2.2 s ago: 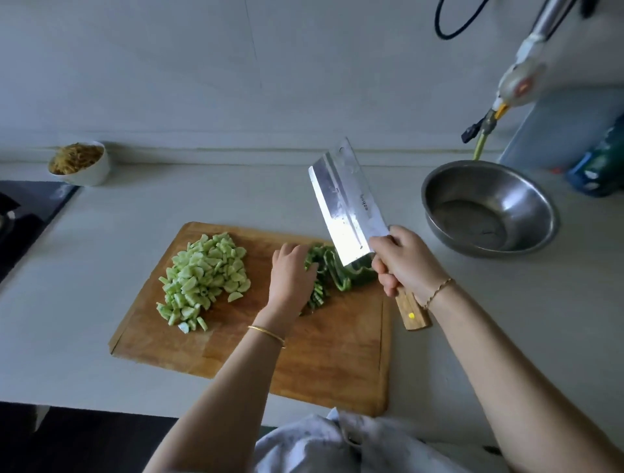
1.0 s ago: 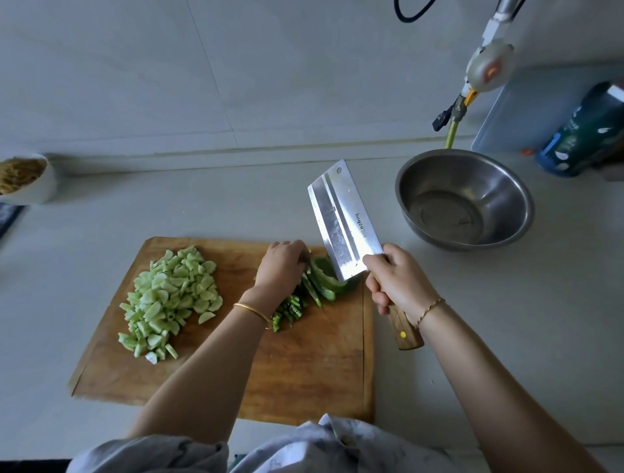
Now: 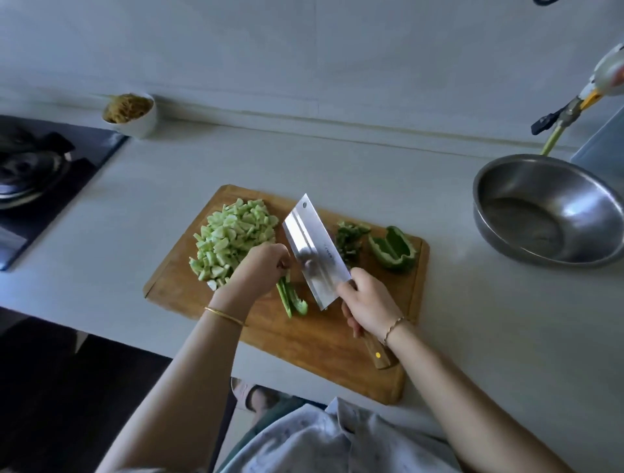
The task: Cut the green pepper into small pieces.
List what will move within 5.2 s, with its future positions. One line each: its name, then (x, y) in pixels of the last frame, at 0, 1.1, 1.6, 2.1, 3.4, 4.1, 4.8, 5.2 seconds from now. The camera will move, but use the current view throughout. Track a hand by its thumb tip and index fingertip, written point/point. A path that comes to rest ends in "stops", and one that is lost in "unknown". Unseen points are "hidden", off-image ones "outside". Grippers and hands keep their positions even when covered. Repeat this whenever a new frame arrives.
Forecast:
steel cleaver with wooden handle: (329, 271) (338, 262) (333, 265) (325, 266) (330, 255) (321, 264) (322, 267) (329, 254)
bunch of green pepper strips: (289, 293) (303, 280) (307, 283) stops
left hand: (280, 267)/(285, 263) (304, 281)/(300, 272) (310, 282)/(306, 278) (307, 284)/(307, 276) (310, 288)/(309, 285) (305, 291)/(306, 290) (306, 289)/(305, 287) (308, 290)/(305, 284)
right hand: (338, 281)/(346, 293) (347, 278)/(358, 289) (343, 282)/(355, 296) (332, 280)/(338, 290) (335, 269)/(341, 278) (328, 278)/(333, 286) (330, 282)/(333, 288) (334, 270)/(340, 280)

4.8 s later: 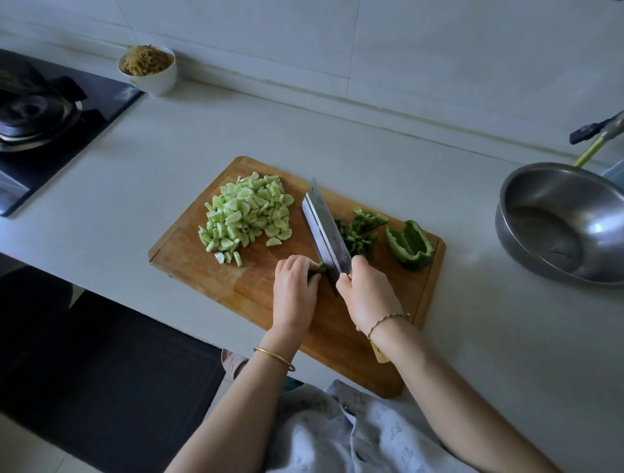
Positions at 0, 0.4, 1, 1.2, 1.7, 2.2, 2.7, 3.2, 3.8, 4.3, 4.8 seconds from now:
steel cleaver with wooden handle: (337, 253) (346, 241) (337, 248) (344, 247) (331, 258) (341, 253) (330, 260) (340, 254) (337, 256) (332, 263) (368, 231)
bunch of green pepper strips: (317, 270) (319, 267) (316, 272) (314, 269) (312, 272) (314, 271) (314, 275) (314, 268) (314, 266) (317, 271) (330, 257)
left hand: (315, 273)/(315, 271) (318, 274)/(315, 268) (314, 275)/(316, 274) (319, 275)/(314, 264) (309, 277)/(312, 276) (317, 281)/(314, 265) (309, 282)/(309, 279) (311, 274)/(312, 272) (309, 272)/(309, 272) (308, 273)/(309, 275) (308, 257)/(314, 249)
right hand: (343, 269)/(346, 276) (349, 257)/(355, 269) (340, 262)/(344, 271) (347, 262)/(352, 273) (336, 273)/(341, 280) (345, 267)/(349, 278) (334, 275)/(338, 280) (343, 270)/(348, 280) (341, 272)/(347, 281) (338, 274)/(342, 279) (376, 245)/(383, 257)

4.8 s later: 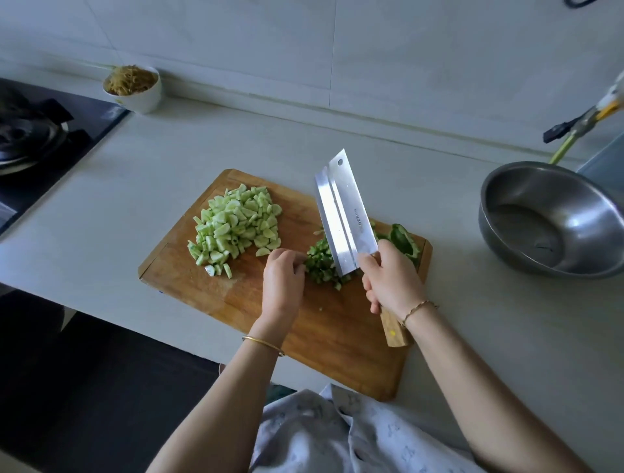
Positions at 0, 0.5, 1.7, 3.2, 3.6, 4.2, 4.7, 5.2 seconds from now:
steel cleaver with wooden handle: (354, 236) (419, 223) (332, 288) (338, 304) (334, 315) (320, 295) (326, 284) (321, 297)
bunch of green pepper strips: (320, 263) (346, 256) hidden hidden hidden hidden hidden hidden
green pepper half: (404, 244) (404, 244) (264, 252) (295, 302) (299, 304) (290, 302) (282, 294) (285, 290)
left hand: (298, 265)/(304, 256) (339, 248)/(338, 228) (240, 266)/(251, 248) (299, 293)/(276, 273) (294, 293)/(280, 270) (289, 295)/(274, 272) (285, 292)/(267, 266) (285, 289)/(270, 266)
right hand: (362, 249)/(369, 261) (425, 247)/(436, 264) (342, 306)/(350, 317) (347, 320)/(359, 336) (340, 325)/(347, 344) (325, 311)/(330, 326) (333, 300)/(335, 315) (326, 311)/(331, 323)

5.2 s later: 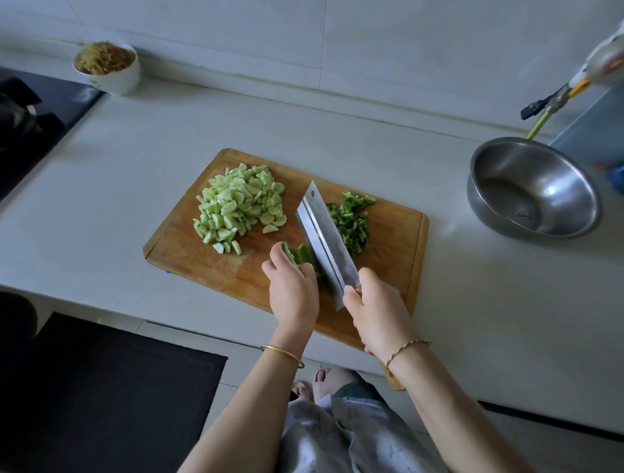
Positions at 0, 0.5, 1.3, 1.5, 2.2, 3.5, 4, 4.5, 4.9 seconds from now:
steel cleaver with wooden handle: (338, 268) (325, 261) (343, 257) (349, 262) (341, 274) (339, 256) (333, 268) (322, 255) (322, 265)
left hand: (298, 265)/(279, 244) (299, 266)/(284, 244) (302, 269)/(280, 241) (302, 269)/(282, 244) (300, 271)/(285, 249) (295, 274)/(280, 250) (294, 270)/(285, 250) (298, 275)/(284, 252) (291, 266)/(292, 252)
right hand: (345, 281)/(350, 292) (329, 281)/(336, 290) (351, 272)/(354, 285) (359, 278)/(369, 294) (348, 284)/(353, 296) (347, 275)/(353, 288) (342, 285)/(348, 298) (328, 275)/(334, 284) (327, 286)/(332, 294)

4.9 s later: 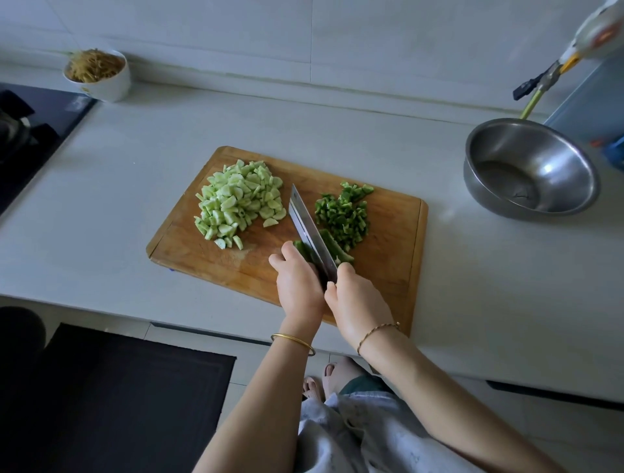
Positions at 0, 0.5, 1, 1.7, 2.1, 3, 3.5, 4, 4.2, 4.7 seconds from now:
steel cleaver with wooden handle: (324, 256) (324, 248) (337, 246) (336, 264) (324, 257) (324, 261) (329, 269) (347, 257) (345, 267) (329, 273)
left hand: (294, 259)/(294, 245) (300, 268)/(291, 246) (291, 264)/(286, 252) (297, 259)/(293, 259) (296, 259)/(292, 259) (299, 263)/(292, 260) (299, 261)/(297, 263) (303, 259)/(292, 256) stops
right hand: (330, 276)/(336, 283) (328, 265)/(335, 273) (346, 263)/(352, 276) (346, 278)/(355, 292) (334, 277)/(341, 288) (335, 279)/(340, 289) (340, 286)/(344, 294) (359, 273)/(366, 286) (357, 283)/(369, 298) (340, 285)/(344, 298)

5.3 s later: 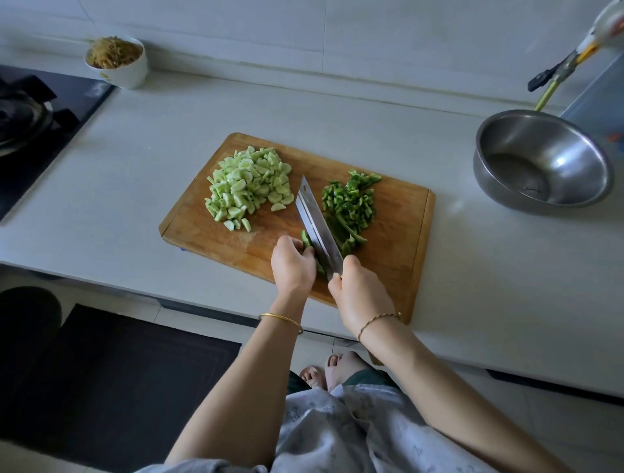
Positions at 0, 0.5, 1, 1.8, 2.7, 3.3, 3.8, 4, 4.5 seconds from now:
steel cleaver with wooden handle: (330, 251) (333, 244) (384, 213) (395, 208) (371, 204) (353, 226) (364, 227) (358, 224) (366, 233)
green pepper half: (324, 244) (324, 248) (329, 241) (339, 231) (322, 236) (309, 238) (312, 236) (315, 237) (309, 235)
left hand: (305, 245)/(299, 243) (305, 246)/(302, 247) (306, 242)/(296, 236) (352, 217)/(301, 216) (312, 252)/(294, 211) (326, 246)/(287, 219) (302, 251)/(303, 214) (315, 245)/(303, 214) (303, 243)/(295, 218)
right hand: (338, 268)/(343, 278) (340, 260)/(342, 268) (391, 230)/(401, 242) (404, 225)/(425, 233) (382, 220)/(396, 232) (358, 236)/(357, 246) (370, 238)/(383, 250) (364, 236)/(376, 248) (372, 243)/(382, 254)

